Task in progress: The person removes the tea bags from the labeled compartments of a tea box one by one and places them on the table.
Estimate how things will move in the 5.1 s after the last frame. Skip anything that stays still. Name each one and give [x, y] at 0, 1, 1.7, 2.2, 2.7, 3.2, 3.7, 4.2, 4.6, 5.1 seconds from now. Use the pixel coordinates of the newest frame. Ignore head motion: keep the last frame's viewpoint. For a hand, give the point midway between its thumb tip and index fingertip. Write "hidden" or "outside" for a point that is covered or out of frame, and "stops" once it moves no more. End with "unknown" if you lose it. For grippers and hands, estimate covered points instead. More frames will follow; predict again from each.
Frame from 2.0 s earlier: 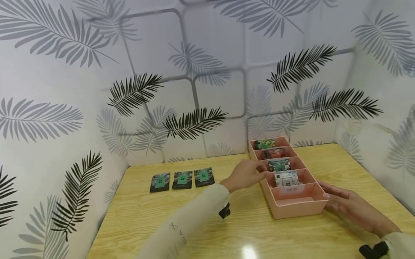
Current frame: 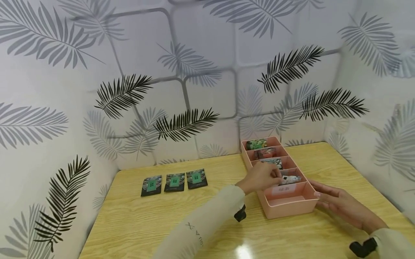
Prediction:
white and black tea bag: [289, 180] [286, 175] [267, 173] [259, 172] [246, 166] [232, 164] [226, 167] [223, 171] [219, 173] [219, 175]
left hand: [276, 176] [275, 165] [258, 158] [247, 158] [235, 155] [224, 155] [219, 157] [216, 159] [212, 161] [211, 164]

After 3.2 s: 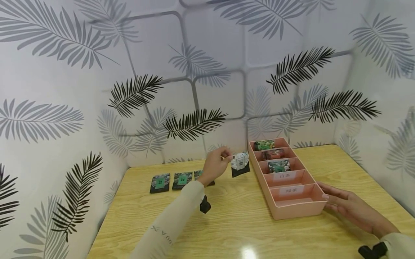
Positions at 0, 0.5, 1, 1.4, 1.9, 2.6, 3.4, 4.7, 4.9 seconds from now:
white and black tea bag: [240, 164] [234, 167] [231, 170] [227, 172] stops
left hand: [232, 155] [227, 157] [223, 159] [219, 161] [218, 164] [217, 163] [230, 160] [263, 163] [263, 164]

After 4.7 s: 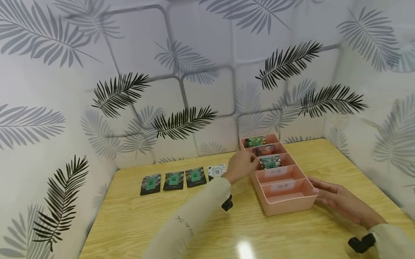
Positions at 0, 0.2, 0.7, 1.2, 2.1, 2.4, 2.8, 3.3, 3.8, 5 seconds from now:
teal floral tea bag: [270, 163] [270, 163] [270, 163] [270, 163] [278, 162] [279, 161] [280, 162] [274, 159] [272, 155] [244, 163]
left hand: [254, 160] [254, 161] [253, 160] [255, 159] [267, 158] [271, 157] [272, 155] [265, 151] [260, 146] [233, 153]

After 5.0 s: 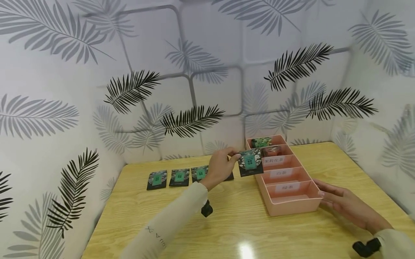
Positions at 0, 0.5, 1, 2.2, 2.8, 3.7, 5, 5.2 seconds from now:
teal floral tea bag: [250, 163] [236, 170] [217, 177] [176, 192] [158, 201] [149, 207] stops
left hand: [239, 153] [226, 159] [209, 166] [172, 179] [157, 186] [149, 192] [161, 182] [167, 178]

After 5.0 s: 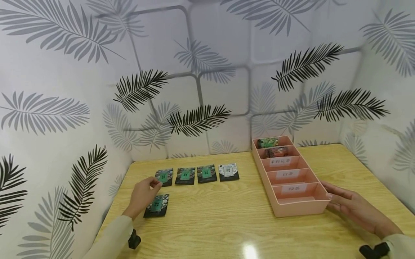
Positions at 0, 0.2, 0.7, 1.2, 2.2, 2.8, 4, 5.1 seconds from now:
left hand: [167, 180] [173, 176] [193, 170] [206, 165] [235, 156] [254, 153] [267, 150] [272, 151]

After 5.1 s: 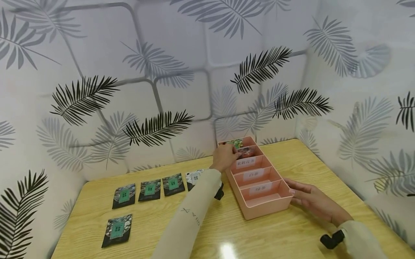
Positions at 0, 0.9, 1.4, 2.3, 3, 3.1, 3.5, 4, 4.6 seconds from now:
red and black tea bag: [245, 152] [245, 151] [240, 152] [231, 153] [220, 163] [218, 164] [209, 169] [200, 178] [184, 189]
left hand: [237, 152] [238, 147] [232, 145] [221, 145] [210, 153] [208, 154] [200, 159] [191, 167] [176, 176]

